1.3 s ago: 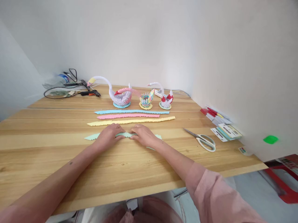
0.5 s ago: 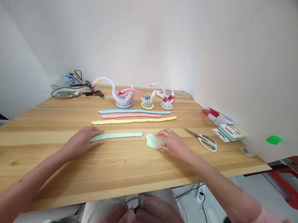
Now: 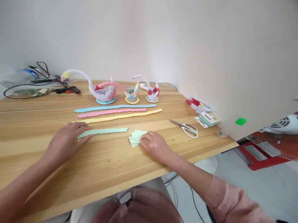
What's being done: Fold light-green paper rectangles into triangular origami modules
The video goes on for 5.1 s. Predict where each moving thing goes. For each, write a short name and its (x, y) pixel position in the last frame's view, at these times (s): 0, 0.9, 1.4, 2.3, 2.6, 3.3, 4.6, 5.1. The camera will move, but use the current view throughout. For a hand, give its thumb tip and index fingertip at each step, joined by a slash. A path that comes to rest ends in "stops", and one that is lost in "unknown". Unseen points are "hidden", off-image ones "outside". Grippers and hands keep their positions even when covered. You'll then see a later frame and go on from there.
light-green paper rectangle: (139, 136) (131, 126) (123, 123) (129, 122) stops
left hand: (91, 134)/(93, 129) (130, 126)/(126, 135) (119, 118)/(118, 132) (128, 125)/(130, 130) stops
right hand: (141, 143)/(142, 144) (134, 123)/(138, 127) (136, 119)/(132, 114) (135, 122)/(135, 116) (135, 122)/(136, 123) (135, 123)/(137, 124) (135, 120)/(136, 115) (135, 121)/(134, 118)

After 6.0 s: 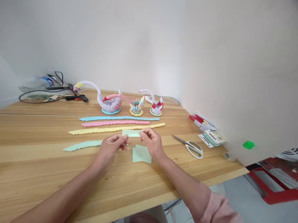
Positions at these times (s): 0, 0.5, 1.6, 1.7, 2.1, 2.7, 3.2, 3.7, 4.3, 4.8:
light-green paper rectangle: (132, 133) (131, 133) (133, 140) stops
left hand: (129, 135)/(128, 143) (123, 131)/(127, 138) (131, 142)/(131, 149) (131, 142)/(132, 149) (132, 143)/(132, 151) (135, 146)/(132, 152) (134, 146)/(134, 150) (135, 147)/(131, 156) (135, 145)/(129, 155) (134, 146)/(131, 154)
right hand: (141, 132)/(140, 134) (136, 140)/(136, 131) (135, 140)/(137, 140) (134, 141)/(137, 140) (134, 141)/(137, 138) (136, 139)/(135, 140) (137, 138)/(137, 139) (135, 140)/(135, 139) (134, 140)/(132, 138) (136, 139)/(135, 141)

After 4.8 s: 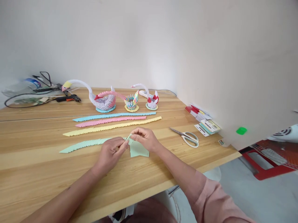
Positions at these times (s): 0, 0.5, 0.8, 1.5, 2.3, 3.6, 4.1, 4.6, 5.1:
light-green paper rectangle: (129, 138) (129, 136) (128, 135) (130, 139) (130, 137) (126, 134) (126, 133) (123, 136) (122, 135)
left hand: (129, 142)/(128, 151) (125, 137)/(128, 139) (125, 137)/(127, 136) (130, 142)/(130, 144) (130, 141)/(129, 143) (125, 136)/(127, 132) (125, 137)/(126, 132) (126, 137)/(126, 143) (127, 137)/(128, 141)
right hand: (130, 135)/(130, 137) (132, 135)/(129, 127) (132, 136)/(128, 128) (131, 137)/(131, 139) (133, 134)/(132, 135) (134, 135)/(127, 129) (133, 135)/(129, 136) (132, 137)/(129, 141) (129, 138)/(129, 139)

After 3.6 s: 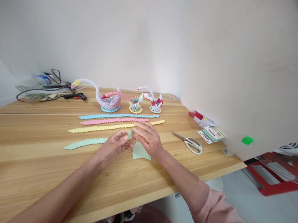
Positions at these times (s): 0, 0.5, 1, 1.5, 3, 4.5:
light-green paper rectangle: (130, 134) (131, 134) (127, 137) (126, 135) (129, 132) (131, 142)
left hand: (130, 137)/(132, 133) (130, 138)/(131, 132) (130, 138)/(130, 144) (131, 137)/(132, 142) (131, 137)/(130, 142) (130, 137)/(128, 143)
right hand: (138, 136)/(132, 130) (137, 137)/(134, 137) (136, 138)/(133, 142) (133, 139)/(132, 140) (133, 138)/(131, 130) (138, 137)/(131, 139)

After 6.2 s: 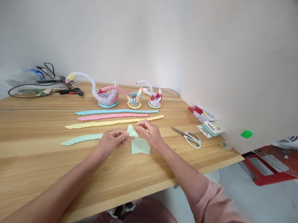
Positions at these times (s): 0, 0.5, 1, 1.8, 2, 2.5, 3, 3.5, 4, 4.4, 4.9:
light-green paper rectangle: (132, 131) (130, 129) (130, 129) (131, 129) (135, 132) (133, 130) (129, 133) (128, 133) (127, 133) stops
left hand: (130, 134)/(129, 140) (130, 134)/(129, 140) (130, 134)/(129, 140) (130, 133)/(128, 140) (133, 138)/(131, 145) (131, 135)/(130, 141) (125, 127)/(130, 135) (128, 132)/(127, 136) stops
right hand: (137, 128)/(135, 127) (133, 131)/(135, 132) (133, 130)/(136, 132) (140, 121)/(141, 125) (130, 136)/(132, 132) (146, 117)/(142, 125) (135, 132)/(134, 132) (133, 130)/(132, 131) (133, 131)/(133, 133) (132, 132)/(133, 134) (133, 134)/(130, 134)

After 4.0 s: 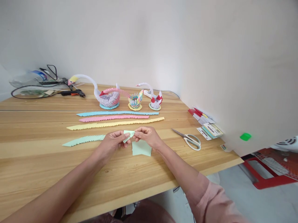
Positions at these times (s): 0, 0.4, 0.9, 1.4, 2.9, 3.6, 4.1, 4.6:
light-green paper rectangle: (129, 135) (128, 136) (128, 137) (129, 138) (136, 134) stops
left hand: (130, 134)/(128, 139) (131, 134)/(127, 140) (130, 134)/(128, 139) (132, 136)/(128, 143) (132, 140)/(132, 143) (133, 139)/(130, 142) stops
right hand: (134, 133)/(134, 134) (133, 134)/(134, 136) (135, 136)/(131, 135) (135, 136)/(133, 138) (136, 132)/(140, 138) (136, 130)/(141, 140) stops

